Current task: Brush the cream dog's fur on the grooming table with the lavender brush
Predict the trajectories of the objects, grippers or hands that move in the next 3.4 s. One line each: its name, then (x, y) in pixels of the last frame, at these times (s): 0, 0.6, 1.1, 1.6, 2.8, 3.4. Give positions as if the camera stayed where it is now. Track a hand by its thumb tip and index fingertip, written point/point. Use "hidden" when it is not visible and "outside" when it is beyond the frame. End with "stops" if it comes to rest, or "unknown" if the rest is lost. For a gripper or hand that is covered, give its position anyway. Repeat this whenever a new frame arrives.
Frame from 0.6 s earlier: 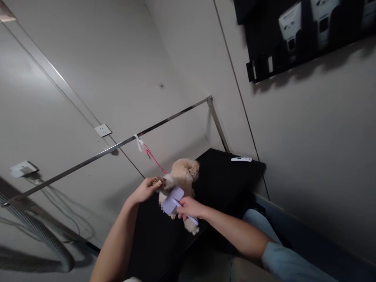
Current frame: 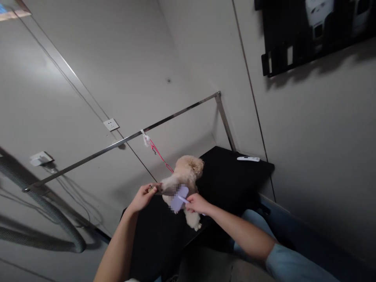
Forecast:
lavender slicker brush: (180, 199) (166, 191) (178, 188) (189, 197) (165, 209) (180, 192)
left hand: (157, 186)/(161, 186) (157, 184)/(160, 183) (157, 186)/(160, 185) (154, 186)/(157, 187) (151, 210)/(155, 206) (152, 216)/(156, 215)
right hand: (185, 206)/(186, 207) (176, 202)/(174, 200) (183, 198)/(181, 198) (190, 204)/(190, 206) (180, 199)/(180, 199) (185, 194)/(186, 196)

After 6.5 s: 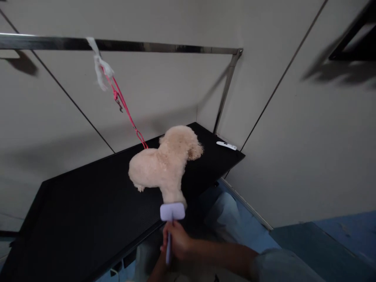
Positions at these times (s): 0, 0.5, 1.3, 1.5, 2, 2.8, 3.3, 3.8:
lavender slicker brush: (172, 217) (175, 196) (166, 221) (168, 203) (168, 230) (161, 227) (187, 178) (159, 226)
right hand: (162, 210)/(165, 216) (172, 208)/(175, 215) (170, 224)/(171, 231) (171, 215)/(171, 222) (167, 226)/(169, 234) (177, 220)/(179, 221) (186, 184)/(190, 189) (151, 237)/(151, 231)

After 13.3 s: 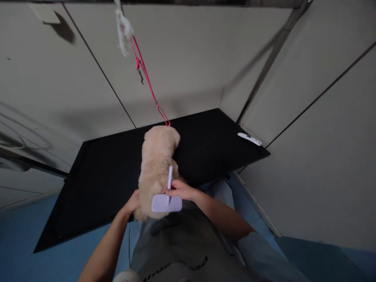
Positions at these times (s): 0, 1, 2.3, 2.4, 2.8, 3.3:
lavender slicker brush: (167, 199) (182, 164) (170, 182) (173, 173) (165, 177) (177, 151)
right hand: (170, 175)/(175, 173) (175, 164)/(178, 166) (171, 170)/(174, 170) (172, 169)/(175, 169) (165, 165)/(167, 163) (170, 153)/(172, 154)

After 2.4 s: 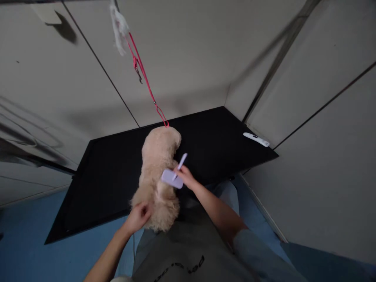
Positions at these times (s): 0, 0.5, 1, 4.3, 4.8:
lavender slicker brush: (174, 176) (166, 180) (179, 153) hidden (154, 150)
cream fluffy dog: (157, 172) (160, 172) (160, 173) (166, 177) (165, 176)
left hand: (155, 207)/(149, 213) (159, 212)/(160, 216) (159, 204)/(159, 207) (170, 194)/(174, 191) (173, 192)/(178, 190)
right hand: (173, 172)/(176, 172) (166, 168)/(168, 165) (171, 156)/(173, 156) unknown

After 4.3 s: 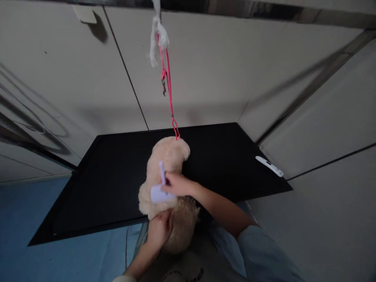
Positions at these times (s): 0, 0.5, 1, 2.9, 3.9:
lavender slicker brush: hidden (161, 162) (162, 183) (161, 188) (161, 179)
cream fluffy dog: (168, 192) (167, 190) (166, 193) (160, 195) (160, 193)
left hand: (170, 213)/(174, 209) (173, 210)/(178, 209) (171, 210)/(175, 213) (152, 209)/(147, 220) (160, 212)/(160, 217)

